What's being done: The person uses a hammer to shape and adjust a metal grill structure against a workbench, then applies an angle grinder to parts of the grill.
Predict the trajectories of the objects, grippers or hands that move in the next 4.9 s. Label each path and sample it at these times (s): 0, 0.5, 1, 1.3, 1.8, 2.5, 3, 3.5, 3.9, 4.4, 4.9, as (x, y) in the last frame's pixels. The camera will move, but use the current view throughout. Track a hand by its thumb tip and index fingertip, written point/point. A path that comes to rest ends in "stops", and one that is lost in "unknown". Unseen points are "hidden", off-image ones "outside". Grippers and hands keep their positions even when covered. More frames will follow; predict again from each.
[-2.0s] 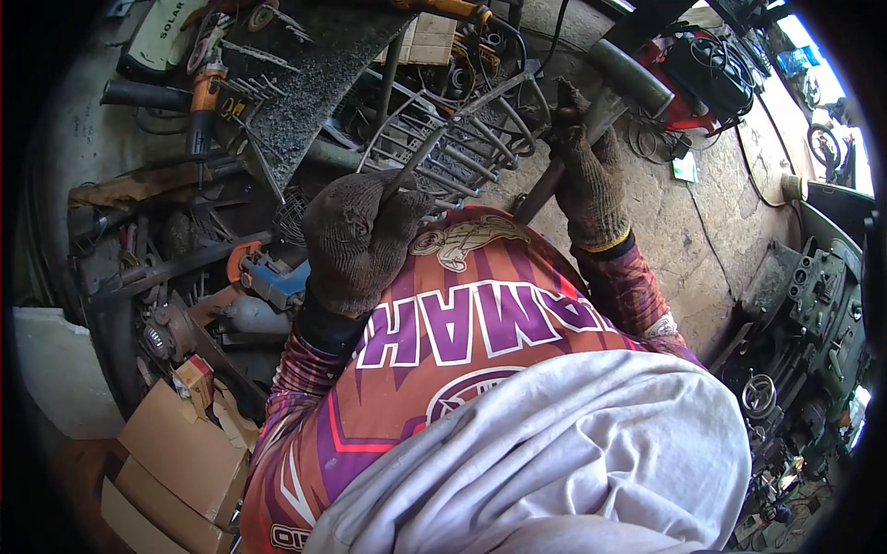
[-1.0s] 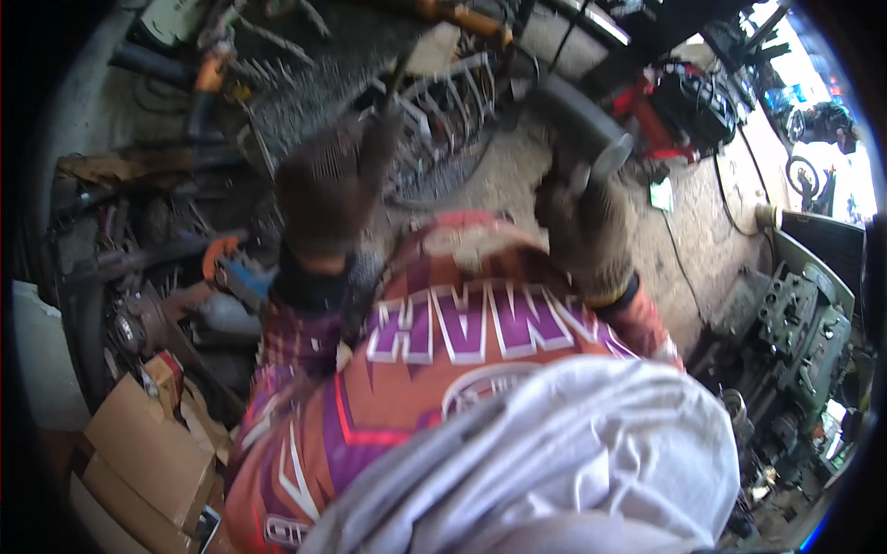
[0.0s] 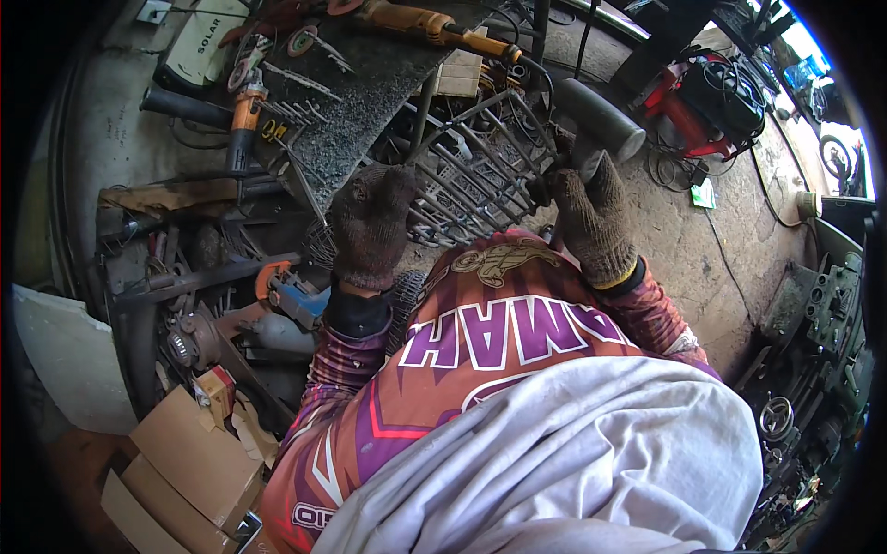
curved metal rod grill: (478, 166) (494, 184) (495, 166) (515, 159) (495, 164) (430, 152) (432, 131) (450, 146) (504, 135) (445, 115) (439, 125)
hammer with cylindrical steel head: (596, 125) (601, 151) (618, 135) (627, 121) (608, 103) (491, 135) (513, 106) (501, 91) (584, 127) (516, 114) (540, 110)
left hand: (406, 173)/(414, 180) (464, 135)/(476, 139) (427, 115)/(445, 119) (469, 165)/(456, 155) (441, 184)/(436, 190) (401, 164)/(394, 163) (397, 138)/(390, 143) (428, 105)/(421, 116) (455, 115)/(448, 119) (407, 120)/(403, 129) (403, 123)/(394, 134)
right hand: (561, 171)/(556, 145) (553, 187)/(563, 141) (566, 173)/(571, 142) (582, 152)/(581, 140) (565, 138)/(559, 119) (487, 184)/(483, 134) (495, 156)/(498, 109) (501, 139)/(522, 121) (550, 166)/(557, 143) (513, 152)/(513, 102) (501, 158)/(503, 125)

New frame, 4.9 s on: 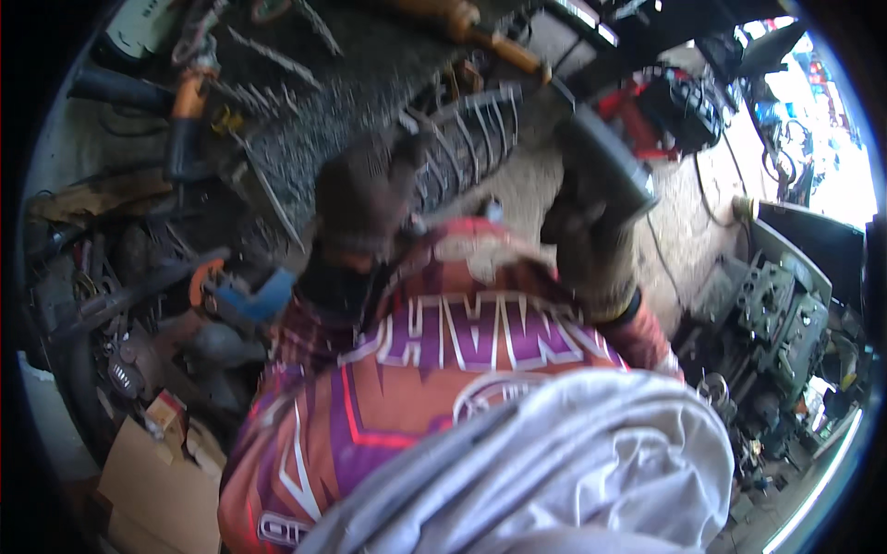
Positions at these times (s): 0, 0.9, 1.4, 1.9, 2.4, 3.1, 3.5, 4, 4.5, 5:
curved metal rod grill: (464, 141) (462, 131) (475, 140) (496, 133) (491, 132) (475, 155) (480, 150) (476, 142) (477, 132) (486, 151)
hammer with cylindrical steel head: (604, 166) (599, 116) (589, 112) (626, 124) (583, 151) (510, 183) (557, 172) (551, 163) (551, 141) (569, 170)
left hand: (422, 133)/(401, 142) (383, 116)/(385, 135) (449, 77)/(460, 86) (419, 122)/(435, 129) (452, 127)/(434, 111) (457, 154)/(450, 142) (450, 140)/(442, 132) (444, 132)/(437, 124) (444, 125)/(440, 122) (453, 138)/(451, 127)
right hand: (555, 208)/(556, 167) (570, 148)/(573, 110) (545, 142)/(553, 109) (573, 140)/(576, 127) (545, 177)/(565, 135) (522, 220)/(534, 171) (530, 192)/(546, 154) (523, 204)/(533, 158) (530, 189)/(543, 150) (531, 203)/(542, 165)

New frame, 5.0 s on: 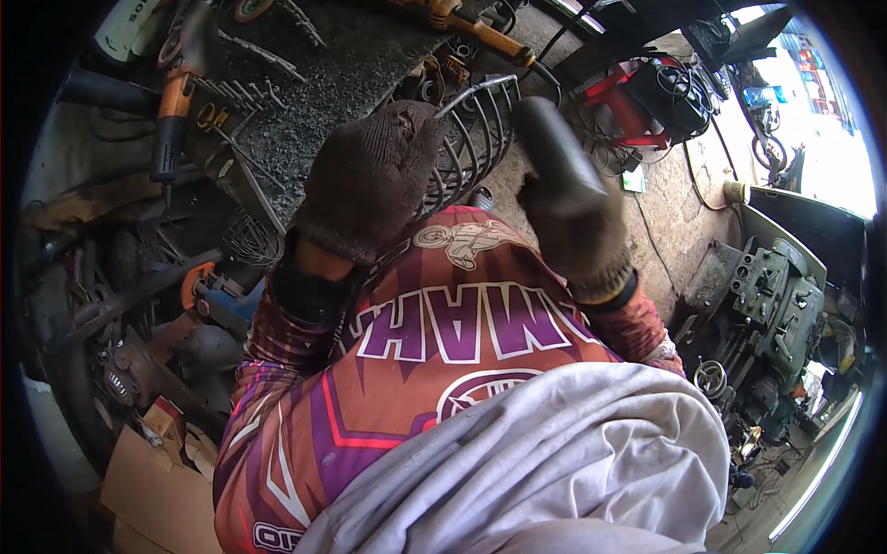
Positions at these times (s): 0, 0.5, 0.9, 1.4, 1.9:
curved metal rod grill: (471, 138) (465, 139) (467, 129) (479, 123) (499, 135)
hammer with cylindrical steel head: (557, 157) (559, 146) (577, 187) (615, 133) (636, 154)
left hand: (437, 127)/(435, 116) (404, 123)/(412, 122) (411, 122)/(415, 119) (387, 121)/(395, 107) (402, 123)/(421, 116)
right hand: (519, 190)/(529, 153) (536, 192)/(540, 145) (520, 192)/(526, 141) (578, 153)/(584, 120) (591, 159)/(578, 135)

